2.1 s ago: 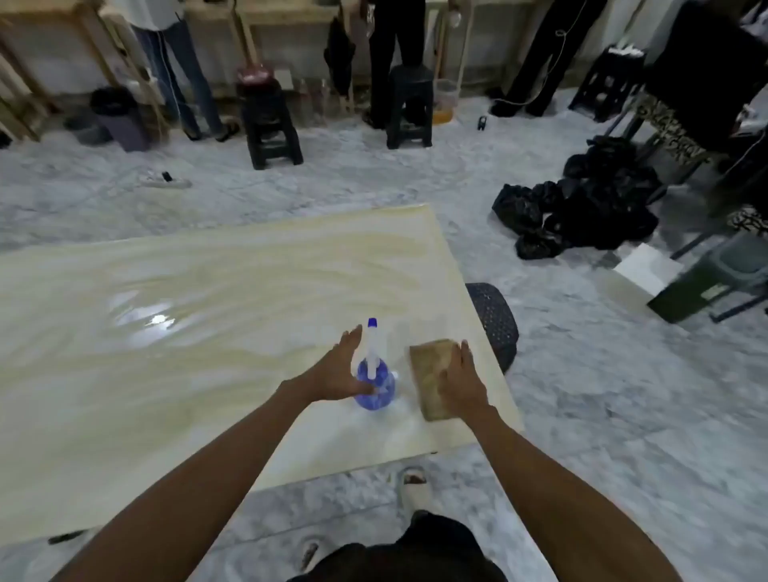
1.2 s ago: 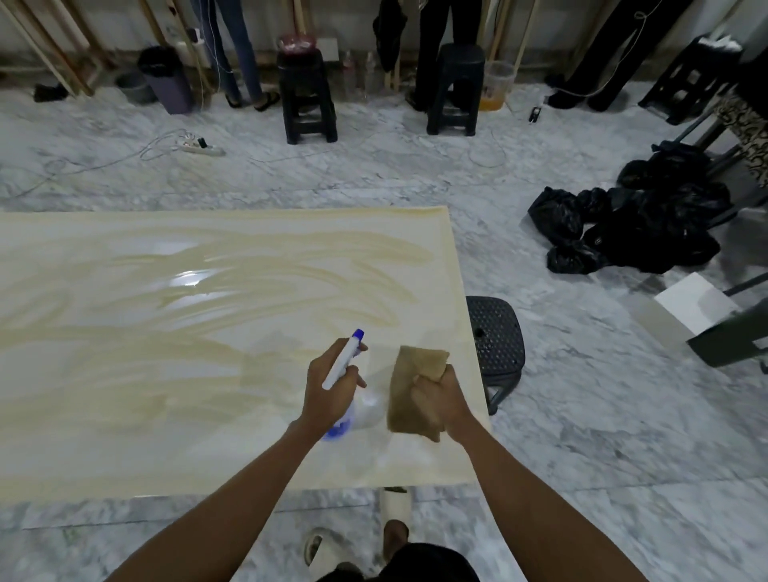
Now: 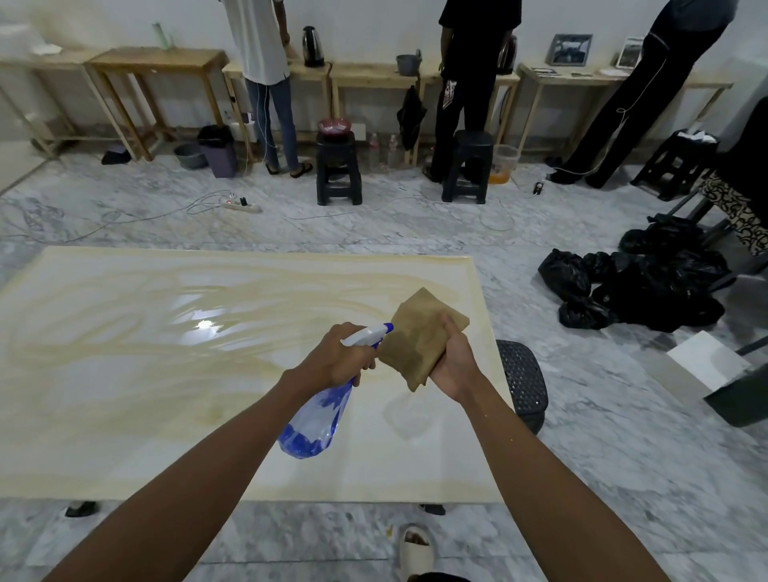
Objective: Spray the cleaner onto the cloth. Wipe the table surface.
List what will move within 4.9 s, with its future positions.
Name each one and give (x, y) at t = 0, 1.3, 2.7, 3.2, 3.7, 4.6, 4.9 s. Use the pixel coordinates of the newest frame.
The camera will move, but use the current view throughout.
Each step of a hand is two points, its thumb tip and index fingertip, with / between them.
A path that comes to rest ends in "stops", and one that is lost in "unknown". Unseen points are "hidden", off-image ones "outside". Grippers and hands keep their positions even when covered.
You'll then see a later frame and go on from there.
blue spray bottle with white head: (328, 402) (381, 307) (362, 327) (347, 334) (308, 433) (298, 339) (274, 391)
folded tan cloth: (421, 337) (444, 260) (434, 269) (411, 304) (398, 450) (375, 297) (364, 383)
left hand: (368, 354)/(369, 366) (400, 267)/(402, 278) (380, 287)/(382, 297) (361, 300)/(366, 307) (333, 382)/(340, 388) (310, 310)/(320, 310) (295, 351)/(304, 355)
right hand: (444, 312)/(416, 320) (450, 275)/(450, 269) (432, 264)/(431, 264) (393, 314)/(395, 297) (381, 460)/(374, 440) (357, 307)/(362, 291) (340, 404)/(344, 378)

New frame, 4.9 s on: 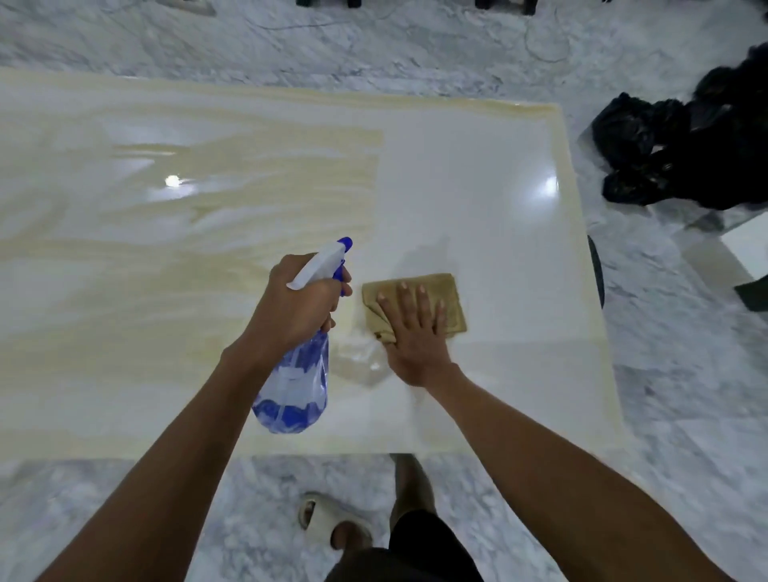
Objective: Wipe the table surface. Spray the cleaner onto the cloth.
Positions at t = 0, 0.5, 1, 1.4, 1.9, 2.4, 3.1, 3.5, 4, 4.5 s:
blue spray bottle with white head: (301, 352) (250, 304) (227, 252) (159, 400) (111, 327) (139, 253) outside outside outside outside
folded tan cloth: (414, 307) (408, 200) (366, 152) (333, 334) (328, 243) (320, 136) (271, 419) (108, 430) outside (25, 346)
left hand: (329, 287)/(341, 290) (282, 227)/(293, 239) (244, 197)/(265, 200) (192, 325)/(219, 327) (142, 234)/(164, 248) (159, 192)/(177, 198) (8, 494)/(68, 469) outside outside outside
right hand: (383, 335)/(385, 298) (408, 169)/(408, 178) (338, 170)/(344, 145) (302, 366)/(308, 326) (310, 204)/(323, 214) (295, 156)/(302, 131) (240, 442)/(248, 401) (123, 395)/(106, 369) (14, 428)/outside (62, 317)/(14, 300)

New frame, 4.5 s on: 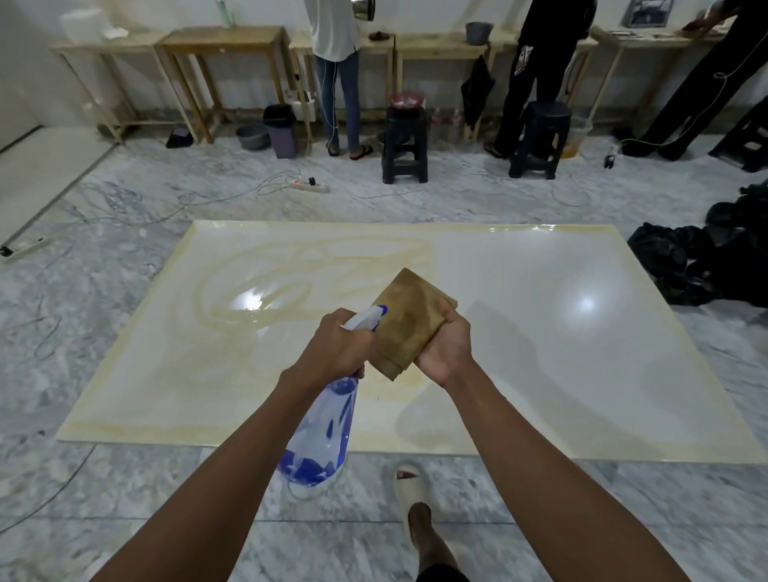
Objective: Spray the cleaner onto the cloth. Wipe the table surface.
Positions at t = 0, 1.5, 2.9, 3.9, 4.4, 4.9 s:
blue spray bottle with white head: (329, 410) (326, 368) (286, 363) (257, 258) (207, 349) (141, 403)
folded tan cloth: (408, 322) (416, 392) (398, 378) (369, 240) (354, 358) (290, 343)
left hand: (367, 335)/(362, 350) (357, 319)/(360, 330) (317, 315)/(322, 326) (277, 229)/(285, 235) (240, 307)/(252, 317) (197, 350)/(198, 358)
right hand: (437, 303)/(406, 299) (389, 406)/(392, 389) (374, 407)/(378, 378) (350, 248)/(356, 237) (327, 379)/(336, 366) (316, 320)/(303, 324)

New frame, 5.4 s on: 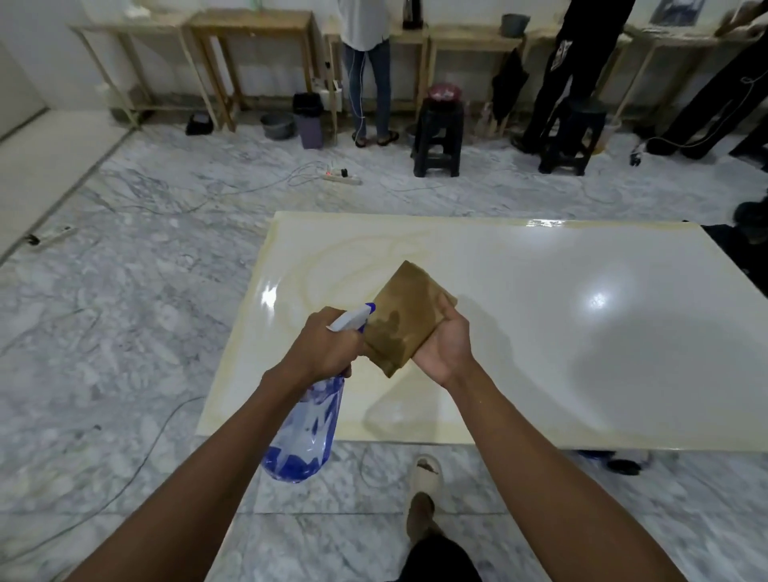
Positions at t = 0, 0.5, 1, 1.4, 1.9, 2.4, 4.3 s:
blue spray bottle with white head: (312, 406) (312, 336) (336, 236) (335, 273) (329, 385) (321, 263) (261, 278)
folded tan cloth: (404, 317) (393, 297) (421, 215) (421, 269) (419, 393) (398, 212) (359, 268)
left hand: (359, 336)/(351, 349) (346, 275)/(344, 291) (350, 204)/(357, 211) (347, 246)/(355, 247) (356, 342)/(362, 348) (337, 229)/(344, 236) (280, 248)/(291, 252)
right hand: (438, 296)/(406, 293) (414, 264)/(393, 277) (415, 218)/(418, 215) (404, 280)/(403, 267) (399, 405)/(399, 380) (399, 214)/(397, 218) (343, 282)/(346, 264)

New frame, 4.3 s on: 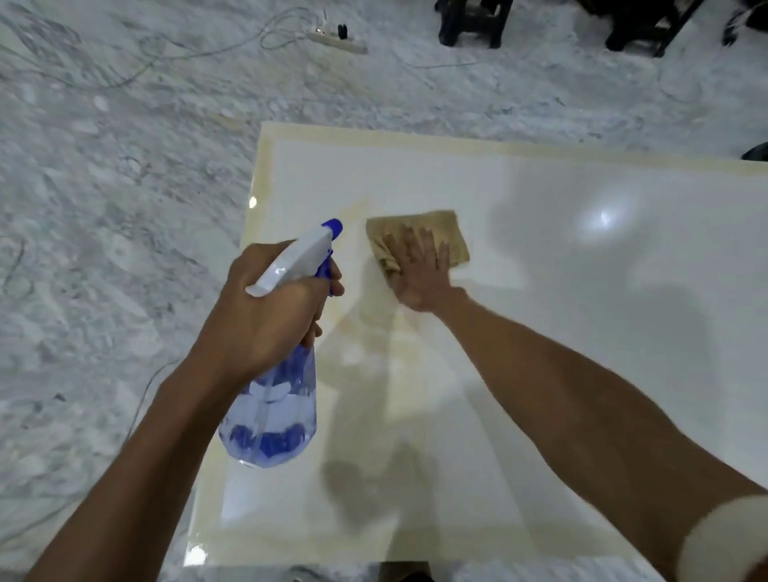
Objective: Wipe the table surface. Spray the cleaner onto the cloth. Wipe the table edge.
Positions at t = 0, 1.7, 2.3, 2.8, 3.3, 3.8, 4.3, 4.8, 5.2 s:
blue spray bottle with white head: (278, 362) (121, 498) outside (92, 329) outside outside outside outside outside
folded tan cloth: (418, 242) (351, 354) (346, 363) (323, 179) (294, 395) outside outside (0, 324) (231, 87)
left hand: (316, 288)/(334, 284) (176, 393)/(207, 389) outside (111, 251)/(141, 252) (45, 441)/(77, 441) outside outside outside outside
right hand: (390, 268)/(393, 234) (321, 392)/(336, 346) (351, 319)/(349, 331) (294, 201)/(303, 175) (253, 425)/(267, 383) (183, 551)/(167, 562) outside (30, 286)/(10, 271) (222, 76)/(215, 106)

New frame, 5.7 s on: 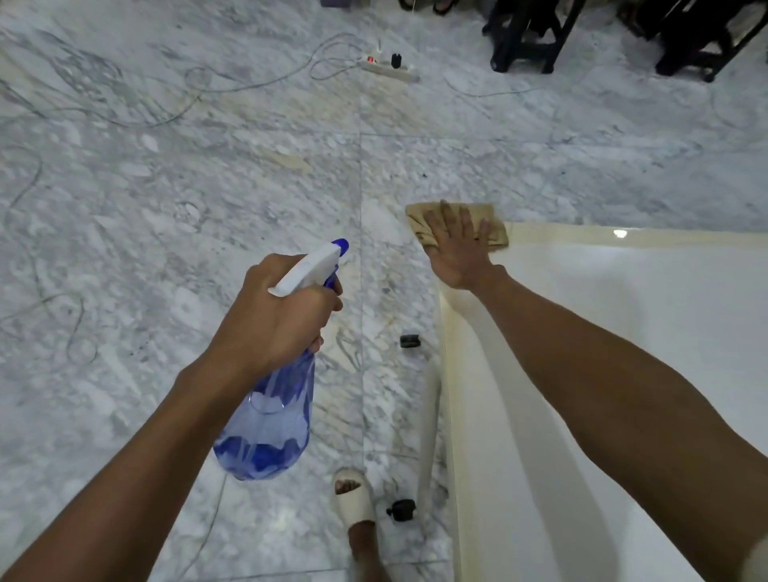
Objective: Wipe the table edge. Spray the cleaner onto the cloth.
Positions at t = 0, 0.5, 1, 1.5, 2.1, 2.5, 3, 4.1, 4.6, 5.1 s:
blue spray bottle with white head: (276, 378) (296, 473) outside outside hidden hidden outside (272, 374) (258, 421) (259, 481)
folded tan cloth: (456, 227) (464, 284) (491, 474) outside outside outside (406, 536) (449, 235) (455, 236) (461, 276)
left hand: (312, 300)/(330, 305) (342, 383)/(351, 385) unknown
right hand: (426, 243)/(432, 211) (431, 306)/(439, 271) (446, 500)/(456, 447) outside outside outside (540, 542)/(420, 482) (424, 221)/(458, 196) (434, 218)/(465, 195) (440, 258)/(471, 231)

